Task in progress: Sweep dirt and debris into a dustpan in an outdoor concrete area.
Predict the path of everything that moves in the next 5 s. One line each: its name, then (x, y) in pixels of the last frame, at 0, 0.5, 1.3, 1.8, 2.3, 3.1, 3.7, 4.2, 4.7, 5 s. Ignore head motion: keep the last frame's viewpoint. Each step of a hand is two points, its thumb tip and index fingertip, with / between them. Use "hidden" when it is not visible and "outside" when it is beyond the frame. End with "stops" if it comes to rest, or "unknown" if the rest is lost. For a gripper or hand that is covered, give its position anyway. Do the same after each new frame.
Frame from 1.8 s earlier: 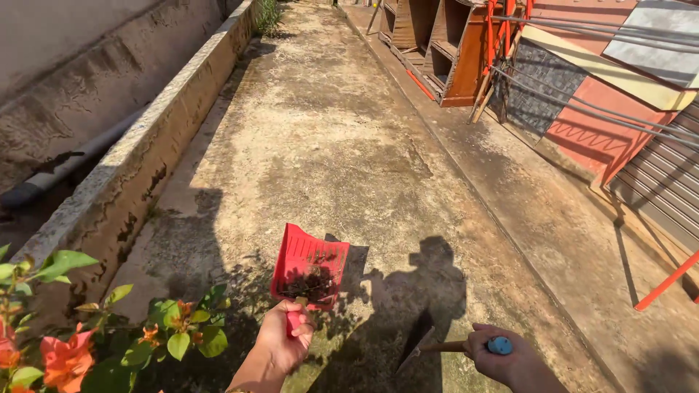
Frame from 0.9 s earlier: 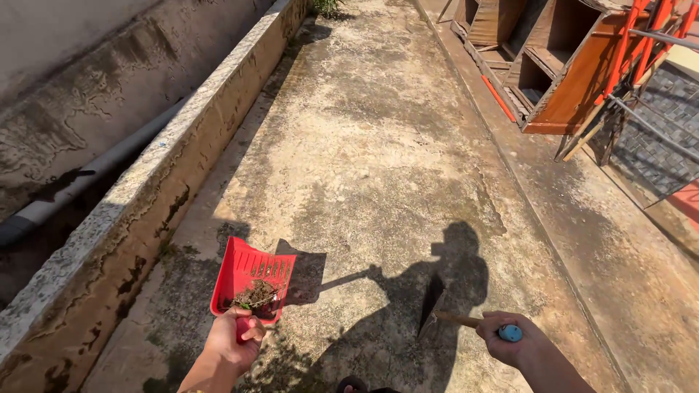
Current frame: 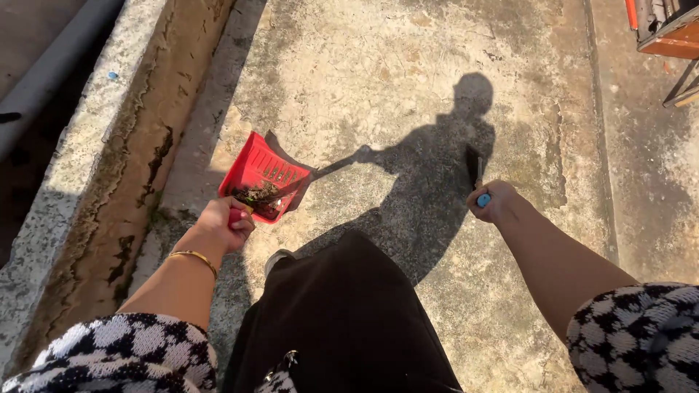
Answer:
red long-handled dustpan: (263, 183) (268, 169) (256, 139) (257, 136) (252, 143) (203, 167) (180, 183) (173, 203) (170, 229) (170, 232)
wooden-handled broom with black bristles: (478, 180) (336, 187) (429, 111) (426, 81) (327, 162) (315, 125) (297, 61) (252, 206) (341, 180) (253, 255)
left hand: (242, 204)/(238, 206) (242, 149)/(233, 150) (217, 136)/(210, 140) (224, 128)/(218, 128) (221, 130)/(217, 129) (171, 169)/(163, 174) (153, 205)/(141, 215) (139, 215)/(137, 221) (132, 269)/(135, 273) (144, 252)/(133, 259)
right hand: (479, 189)/(481, 190) (349, 240)/(357, 234) (429, 129)/(431, 127) (435, 117)/(437, 120) (361, 213)/(367, 206) (341, 170)/(347, 162) (313, 87)/(317, 88) (319, 242)/(322, 231) (355, 210)/(357, 208) (312, 313)/(319, 291)

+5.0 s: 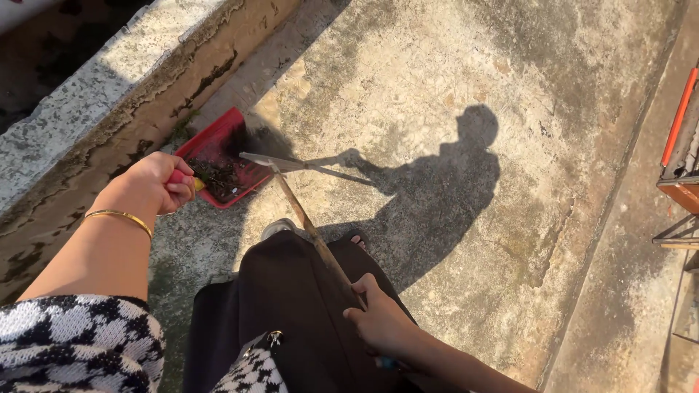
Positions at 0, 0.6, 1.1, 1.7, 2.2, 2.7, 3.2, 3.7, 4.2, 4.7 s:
red long-handled dustpan: (222, 164) (293, 133) (439, 46) (487, 14) (472, 19) (487, 4) outside outside outside outside
wooden-handled broom with black bristles: (309, 229) (470, 163) (574, 191) (592, 138) (514, 51) (560, 15) (562, 32) (493, 38) outside outside
left hand: (190, 173)/(177, 175) (260, 161)/(261, 162) (408, 65)/(407, 65) (457, 18)/(456, 21) (463, 7)/(464, 2) outside outside outside outside outside
right hand: (348, 310)/(358, 291) (499, 195)/(502, 203) (593, 211)/(583, 207) (596, 143)/(589, 136) (517, 92)/(516, 99) (550, 35)/(551, 37) (574, 69)/(570, 73) (490, 74)/(496, 79) (538, 2)/(540, 6) (499, 4)/(497, 13)

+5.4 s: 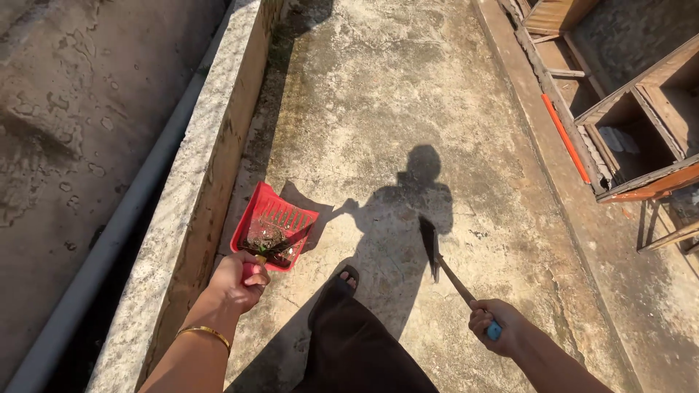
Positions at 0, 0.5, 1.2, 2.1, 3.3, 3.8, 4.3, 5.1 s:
red long-handled dustpan: (271, 229) (304, 106) (317, 53) (320, 41) (317, 43) (294, 42) (293, 50) (298, 64)
wooden-handled broom with black bristles: (454, 281) (484, 167) (455, 144) (386, 54) (372, 32) (378, 25) (351, 40) (335, 71)
left hand: (256, 258)/(255, 260) (294, 130)/(292, 131) (303, 67)/(301, 67) (306, 23)/(307, 19) (304, 27)/(303, 25) (292, 48)/(292, 47) (287, 51)/(287, 49) (288, 67)/(289, 63)
right hand: (473, 301)/(476, 306) (490, 179)/(489, 181) (463, 140)/(465, 138) (390, 70)/(394, 71) (412, 34)/(412, 41) (380, 34)/(381, 34) (390, 42)/(391, 48) (359, 90)/(363, 92)

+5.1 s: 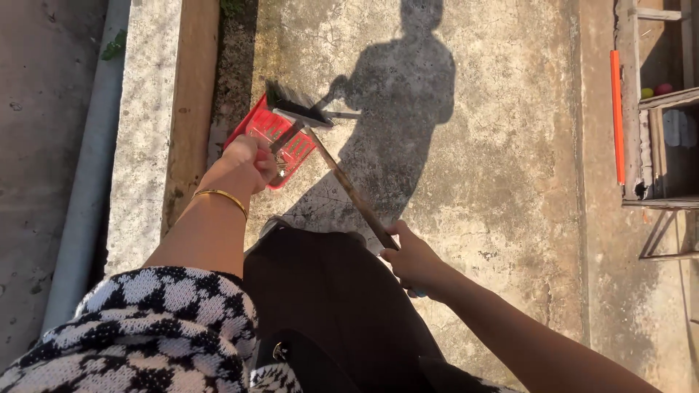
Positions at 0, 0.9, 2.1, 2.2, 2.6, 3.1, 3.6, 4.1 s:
red long-handled dustpan: (275, 142) (284, 242) (240, 281) (242, 283) (251, 284) (276, 250) (367, 5) outside
wooden-handled broom with black bristles: (344, 182) (461, 218) (349, 322) (359, 331) (355, 260) (454, 259) (560, 131) (571, 7)
left hand: (258, 146)/(259, 146) (261, 253)/(249, 259) (252, 289)/(254, 290) (253, 297)/(253, 298) (254, 310)/(248, 318) (256, 278)/(248, 286) (327, 45)/(323, 55) outside
right hand: (387, 246)/(391, 233) (468, 245)/(466, 243) (414, 384)/(413, 362) outside/(434, 368) (395, 313)/(400, 294) (505, 289)/(515, 295) (594, 143)/(597, 152) (602, 25)/(601, 33)

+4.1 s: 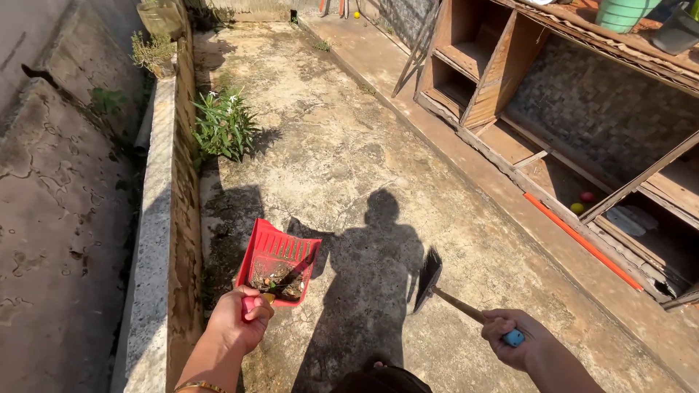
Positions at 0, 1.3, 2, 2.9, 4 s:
red long-handled dustpan: (277, 265) (208, 144) (203, 145) (227, 148) (198, 156)
wooden-handled broom with black bristles: (457, 303) (294, 105) (256, 129) (232, 122) (230, 124)
left hand: (256, 291)/(256, 297) (227, 143)/(227, 145) (216, 134)/(218, 136) (212, 143)/(213, 144) (208, 155)/(210, 156)
right hand: (489, 310)/(494, 316) (304, 114)/(302, 114) (291, 133)/(290, 130) (256, 129)/(253, 128) (256, 130)/(256, 129)

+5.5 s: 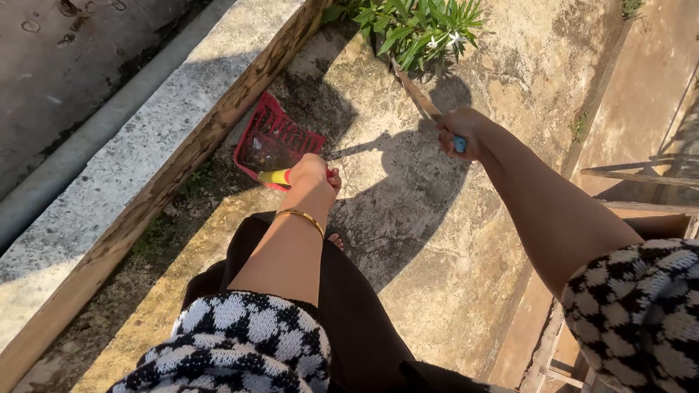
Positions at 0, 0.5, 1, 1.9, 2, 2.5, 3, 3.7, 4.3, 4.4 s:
red long-handled dustpan: (275, 144) (267, 149) (260, 146) (274, 155) (278, 156) (297, 197) (290, 217) (238, 274) (199, 328) (188, 336)
wooden-handled broom with black bristles: (419, 98) (388, 190) (369, 117) (415, 136) (391, 157) (437, 151) (408, 274) (344, 263) (353, 290) (330, 289)
left hand: (316, 165)/(319, 166) (321, 157)/(328, 163) (318, 152)/(325, 158) (329, 161)/(329, 161) (329, 161)/(328, 162) (292, 206)/(286, 210) (264, 211)/(259, 216) (231, 285)/(226, 289) (191, 344)/(177, 353) (182, 349)/(169, 360)
right hand: (436, 128)/(443, 129) (446, 248)/(446, 229) (400, 170)/(407, 155) (426, 167)/(427, 167) (406, 213)/(412, 197) (440, 193)/(443, 182) (468, 335)/(461, 303) (375, 322)/(374, 299) (378, 345)/(383, 314) (351, 345)/(355, 315)

